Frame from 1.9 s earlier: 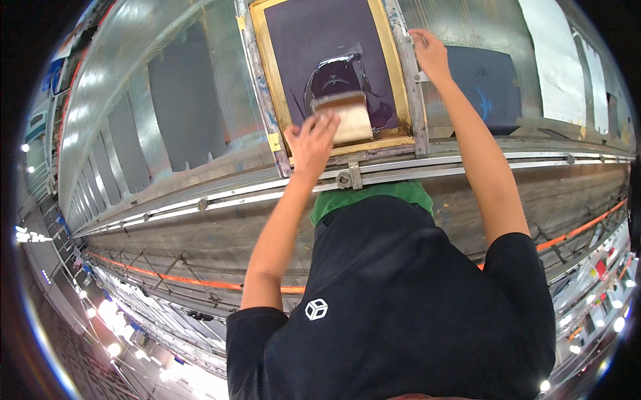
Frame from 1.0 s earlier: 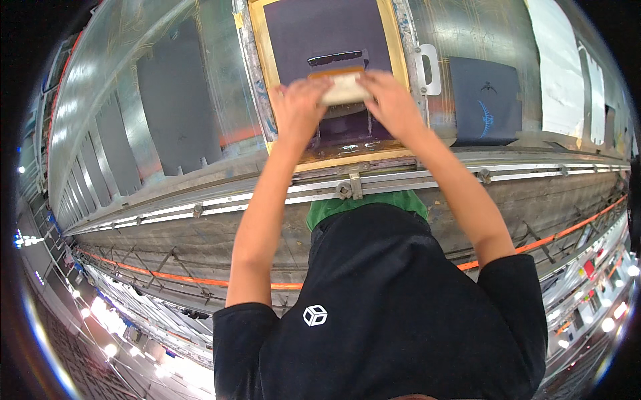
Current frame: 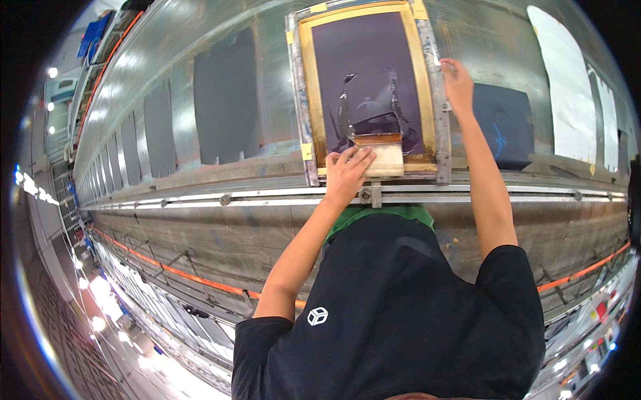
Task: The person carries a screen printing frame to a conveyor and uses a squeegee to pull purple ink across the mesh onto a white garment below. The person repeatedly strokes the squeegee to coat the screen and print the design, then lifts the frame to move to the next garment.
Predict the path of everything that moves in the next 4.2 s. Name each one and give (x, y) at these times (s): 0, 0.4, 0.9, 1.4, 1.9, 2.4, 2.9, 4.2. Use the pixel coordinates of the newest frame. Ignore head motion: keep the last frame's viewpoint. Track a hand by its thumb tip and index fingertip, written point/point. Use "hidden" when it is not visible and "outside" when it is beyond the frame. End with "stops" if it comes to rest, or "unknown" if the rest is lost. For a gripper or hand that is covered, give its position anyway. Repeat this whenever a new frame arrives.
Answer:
screen printing frame with purple mesh and yellow border: (368, 86) (276, 94) (230, 113) (222, 115) (222, 115) (222, 115) (231, 115) (168, 142)
wooden-handled squeegee: (379, 158) (295, 163) (244, 175) (235, 124) (236, 154) (237, 144) (243, 162) (173, 166)
left hand: (363, 173)/(374, 155) (285, 180)/(287, 161) (239, 190)/(236, 174) (225, 134)/(227, 122) (227, 163)/(230, 154) (227, 151)/(231, 143) (235, 177)/(236, 161) (170, 175)/(168, 166)
right hand: (443, 63)/(443, 59) (352, 61)/(354, 58) (288, 82)/(292, 78) (241, 116)/(241, 97) (253, 164)/(245, 150) (254, 153)/(249, 141) (292, 80)/(298, 75) (182, 125)/(182, 115)

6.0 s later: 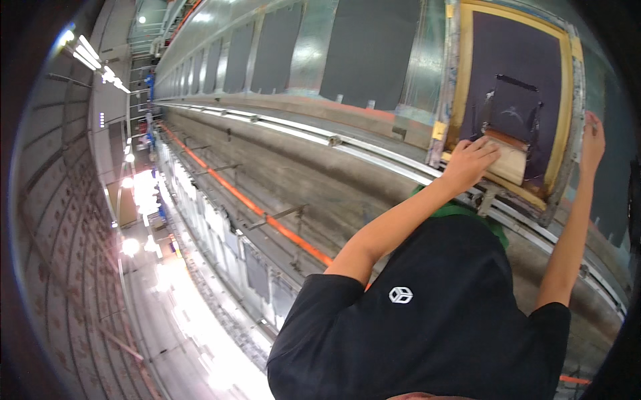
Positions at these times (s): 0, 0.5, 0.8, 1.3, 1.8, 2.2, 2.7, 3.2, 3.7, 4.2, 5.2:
screen printing frame with purple mesh and yellow border: (512, 100) (393, 65) (381, 64) (389, 58) (389, 58) (389, 58) (393, 65) (303, 52) (281, 60) (274, 60) (274, 60)
wooden-handled squeegee: (504, 157) (387, 116) (366, 127) (390, 60) (381, 88) (386, 91) (382, 114) (298, 103) (272, 108) (269, 61) (269, 91)
left hand: (476, 166)/(491, 150) (367, 129)/(374, 110) (352, 139)/(358, 121) (372, 69)/(381, 59) (362, 92)/(374, 82) (369, 93)/(382, 86) (362, 125)/(374, 109) (288, 118)/(291, 101) (263, 121)/(264, 106) (264, 71)/(266, 61) (262, 97)/(266, 88)
right hand: (578, 111)/(577, 107) (467, 65)/(470, 63) (458, 65)/(461, 63) (408, 71)/(410, 53) (400, 102)/(397, 86) (406, 109)/(403, 91) (473, 63)/(478, 60) (362, 39)/(367, 37) (321, 45)/(328, 44) (274, 71)/(274, 56) (275, 99)/(275, 86)

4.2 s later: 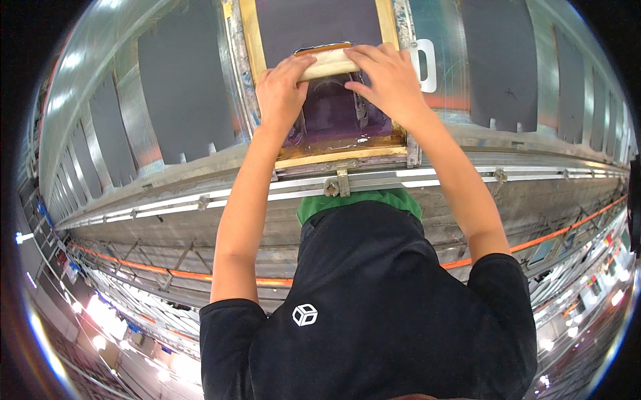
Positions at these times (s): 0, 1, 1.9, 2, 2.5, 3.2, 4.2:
screen printing frame with purple mesh and yellow border: (322, 60) (322, 60) (319, 60) (323, 56) (323, 56) (320, 54) (231, 70)
wooden-handled squeegee: (327, 63) (333, 118) (321, 116) (323, 113) (309, 107) (304, 56) (252, 133)
left hand: (304, 84)/(314, 64) (309, 131)/(320, 114) (299, 135)/(311, 115) (298, 133)/(311, 113) (284, 126)/(295, 104) (291, 76)/(292, 54) (247, 152)/(245, 133)
right hand: (355, 82)/(352, 53) (359, 130)/(357, 109) (404, 41)/(405, 31) (404, 40)/(406, 31) (386, 32)/(387, 25) (395, 35)/(396, 22) (327, 27)/(325, 23)

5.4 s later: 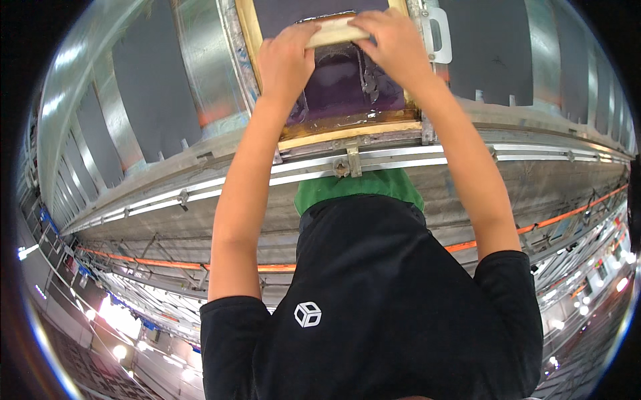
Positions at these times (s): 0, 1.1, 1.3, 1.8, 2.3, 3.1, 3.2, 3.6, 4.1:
screen printing frame with purple mesh and yellow border: (329, 35) (329, 35) (327, 30) (192, 73) (159, 99) stops
wooden-handled squeegee: (334, 31) (344, 96) (343, 101) (230, 132) (194, 161) (172, 124) (174, 137) (165, 104) (185, 139)
left hand: (308, 49)/(320, 31) (319, 113)/(330, 92) (322, 122)/(333, 100) (226, 158)/(220, 137) (191, 179)/(184, 164) (164, 137)/(166, 125) (167, 146)/(167, 134) (157, 119)/(158, 106) (180, 155)/(176, 141)
right hand: (361, 45)/(354, 26) (426, 37)/(435, 21) (429, 5)/(429, 0) (288, 9)/(291, 5) (224, 42)/(231, 35) (192, 129)/(178, 117) (194, 142)/(180, 129) (185, 107)/(172, 95) (229, 47)/(241, 35)

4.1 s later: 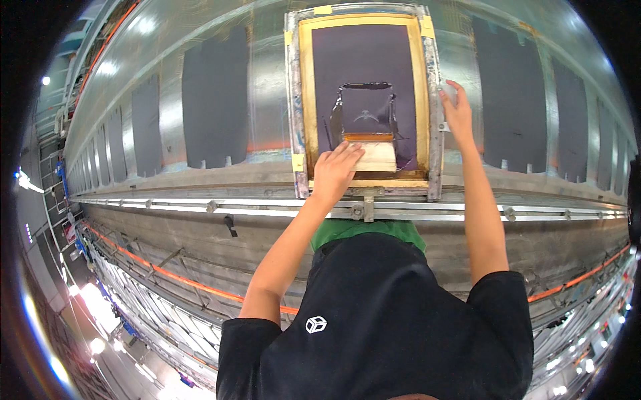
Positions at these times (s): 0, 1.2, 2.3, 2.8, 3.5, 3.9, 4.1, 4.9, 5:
screen printing frame with purple mesh and yellow border: (364, 96) (224, 120) (209, 121) (209, 121) (154, 142) (146, 147) stops
wooden-handled squeegee: (370, 154) (233, 187) (220, 120) (228, 165) (171, 177) (165, 189) (163, 185) (150, 154) (150, 143)
left hand: (350, 169)/(361, 152) (225, 197)/(225, 184) (209, 130)/(213, 121) (220, 175)/(222, 164) (171, 191)/(167, 178) (162, 199)/(160, 189) (160, 191)/(158, 183) (148, 161)/(147, 154) (147, 151)/(146, 144)
right hand: (443, 92)/(447, 87) (286, 92)/(293, 88) (239, 126)/(228, 113) (285, 100)/(298, 87) (192, 111)/(200, 107) (181, 120)/(188, 117) (182, 123)/(188, 116) (158, 159)/(152, 150) (158, 148)/(152, 141)

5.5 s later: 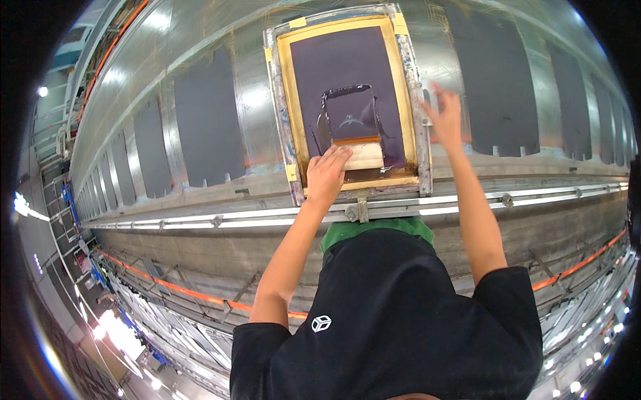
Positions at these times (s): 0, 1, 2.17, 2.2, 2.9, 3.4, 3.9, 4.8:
screen printing frame with purple mesh and yellow border: (346, 100) (212, 135) (208, 138) (208, 138) (215, 137) (161, 157) (157, 162) (157, 162)
wooden-handled squeegee: (359, 154) (230, 181) (212, 143) (213, 136) (225, 181) (176, 193) (170, 200) (154, 161)
left hand: (339, 169)/(350, 153) (224, 197)/(223, 183) (204, 153)/(207, 144) (204, 149)/(207, 140) (218, 192)/(219, 180) (175, 205)/(171, 194) (167, 207)/(165, 199) (151, 168)/(152, 162)
right hand: (417, 106)/(424, 90) (269, 102)/(275, 98) (229, 150)/(219, 138) (229, 147)/(220, 135) (270, 96)/(279, 90) (188, 130)/(194, 125) (184, 136)/(190, 131) (163, 166)/(156, 159)

